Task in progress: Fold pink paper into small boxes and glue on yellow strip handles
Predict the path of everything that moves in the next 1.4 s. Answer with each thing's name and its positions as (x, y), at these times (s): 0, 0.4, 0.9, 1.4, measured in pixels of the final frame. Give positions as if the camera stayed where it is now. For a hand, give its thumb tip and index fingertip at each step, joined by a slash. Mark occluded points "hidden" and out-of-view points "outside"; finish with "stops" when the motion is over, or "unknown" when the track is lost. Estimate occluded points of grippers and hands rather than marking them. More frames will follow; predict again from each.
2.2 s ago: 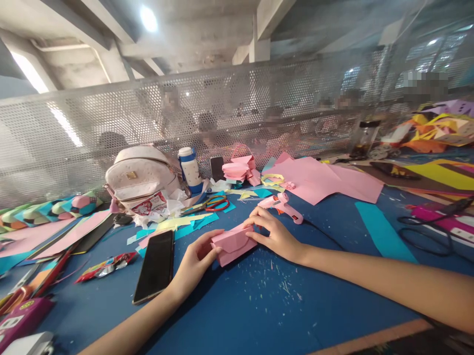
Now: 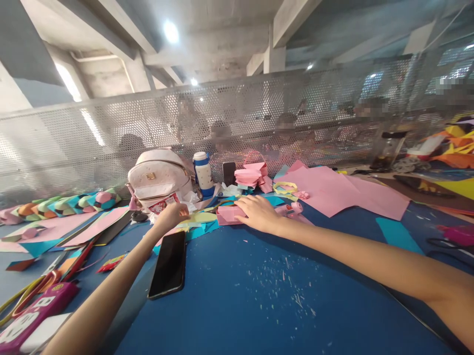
folded pink paper box: (231, 215) (234, 231) (230, 222) (233, 229)
yellow paper strip: (191, 220) (190, 186) (280, 334) (250, 262)
left hand: (189, 216)/(187, 217) (178, 191)/(184, 184) (263, 312)/(271, 310) (238, 259)/(236, 257)
right hand: (236, 216)/(235, 206) (236, 222)/(224, 208) (241, 223)/(226, 209) (253, 249)/(252, 249)

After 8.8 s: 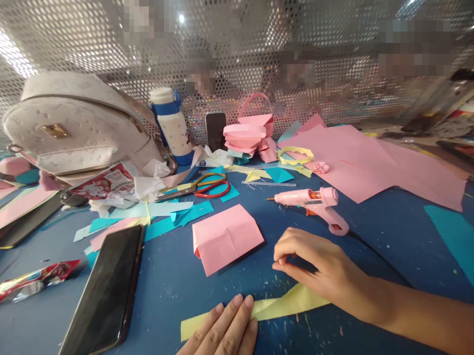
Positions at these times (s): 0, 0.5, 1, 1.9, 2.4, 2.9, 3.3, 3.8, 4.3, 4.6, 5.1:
yellow paper strip: (258, 310) (259, 324) (258, 319) (255, 314) (255, 311) (252, 312) (243, 315) (227, 320) (195, 323) (188, 327) (185, 328)
right hand: (281, 259)/(281, 266) (317, 313)/(305, 319) unknown

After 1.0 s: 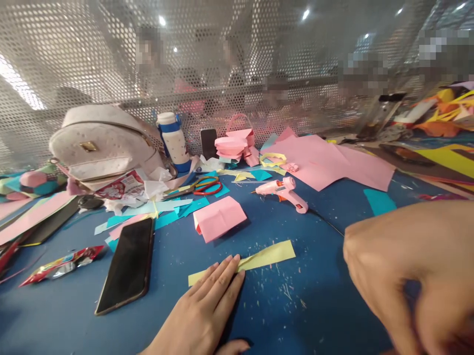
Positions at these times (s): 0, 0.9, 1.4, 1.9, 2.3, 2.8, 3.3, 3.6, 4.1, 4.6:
yellow paper strip: (243, 264) (242, 264) (242, 263) (240, 263) (233, 263) (222, 265) (200, 273) (195, 274) stops
left hand: (249, 344)/(249, 274) (232, 302)/(250, 278) unknown
right hand: (389, 333)/(370, 321) (270, 271)/(247, 264) (273, 275)/(247, 267) (269, 271)/(246, 266) (253, 281)/(233, 262) (238, 276)/(216, 260) (218, 285)/(200, 269) (203, 283)/(188, 273) (201, 293)/(188, 274) (204, 283)/(191, 271)

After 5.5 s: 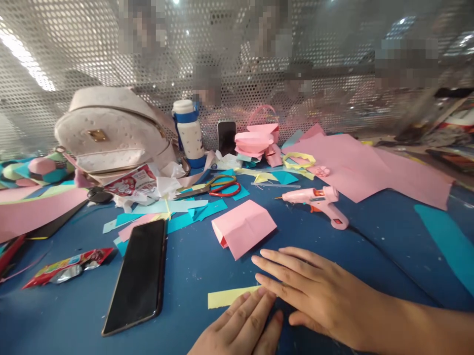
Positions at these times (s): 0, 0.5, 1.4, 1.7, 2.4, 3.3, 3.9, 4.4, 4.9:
yellow paper strip: (250, 293) (274, 290) (283, 294) (286, 292) (306, 347) (300, 279) (321, 306) (315, 292) (325, 257)
right hand: (284, 312)/(258, 280) (326, 316)/(296, 275) (301, 293)/(312, 283) (299, 294)/(311, 301) (372, 348)/outside (291, 293)/(290, 293) (361, 274)/(368, 278) (373, 282)/(374, 291) (420, 269)/(419, 282)

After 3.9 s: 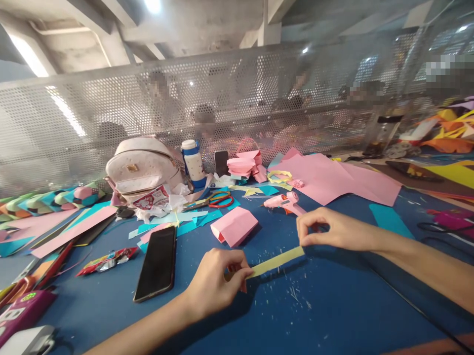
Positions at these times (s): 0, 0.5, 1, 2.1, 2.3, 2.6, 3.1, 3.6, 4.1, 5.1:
yellow paper strip: (275, 262) (265, 247) (269, 226) (264, 277) (266, 276) (266, 279) (265, 279) (264, 287) (249, 302) (265, 317)
left hand: (249, 267)/(244, 286) (242, 251)/(240, 271) (225, 227)/(225, 226) (240, 249)/(235, 242) (234, 242)/(232, 237) (230, 241)/(228, 231) (232, 244)/(228, 240) (239, 252)/(232, 257) (240, 251)/(235, 246) (244, 255)/(239, 264)
right hand: (298, 240)/(307, 245) (290, 234)/(298, 244) (313, 225)/(324, 238) (242, 252)/(240, 270) (241, 251)/(241, 262) (238, 253)/(238, 262) (236, 258)/(235, 265) (236, 273)/(234, 275) (238, 253)/(239, 257) (240, 257)/(245, 268)

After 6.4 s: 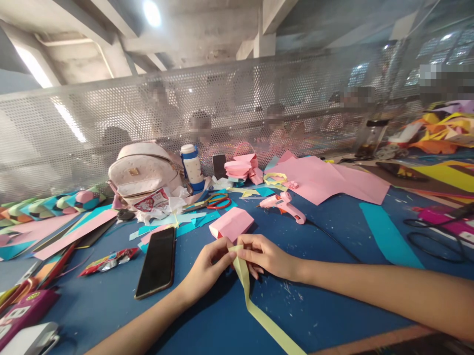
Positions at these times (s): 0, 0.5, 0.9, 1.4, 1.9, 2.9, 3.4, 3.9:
yellow paper strip: (250, 304) (250, 300) (241, 295) (241, 293) (245, 291) (253, 290) (241, 290) (245, 284)
left hand: (239, 250)/(235, 261) (243, 254)/(237, 259) (237, 247)/(232, 254) (238, 248)/(232, 254) (238, 247)/(234, 253) (242, 253)/(243, 258) (240, 251)/(248, 258) (238, 248)/(244, 255)
right hand: (235, 251)/(243, 259) (235, 248)/(243, 257) (235, 249)/(234, 258) (236, 245)/(238, 255) (235, 247)/(234, 253) (235, 247)/(234, 255) (235, 253)/(235, 262) (236, 249)/(234, 257)

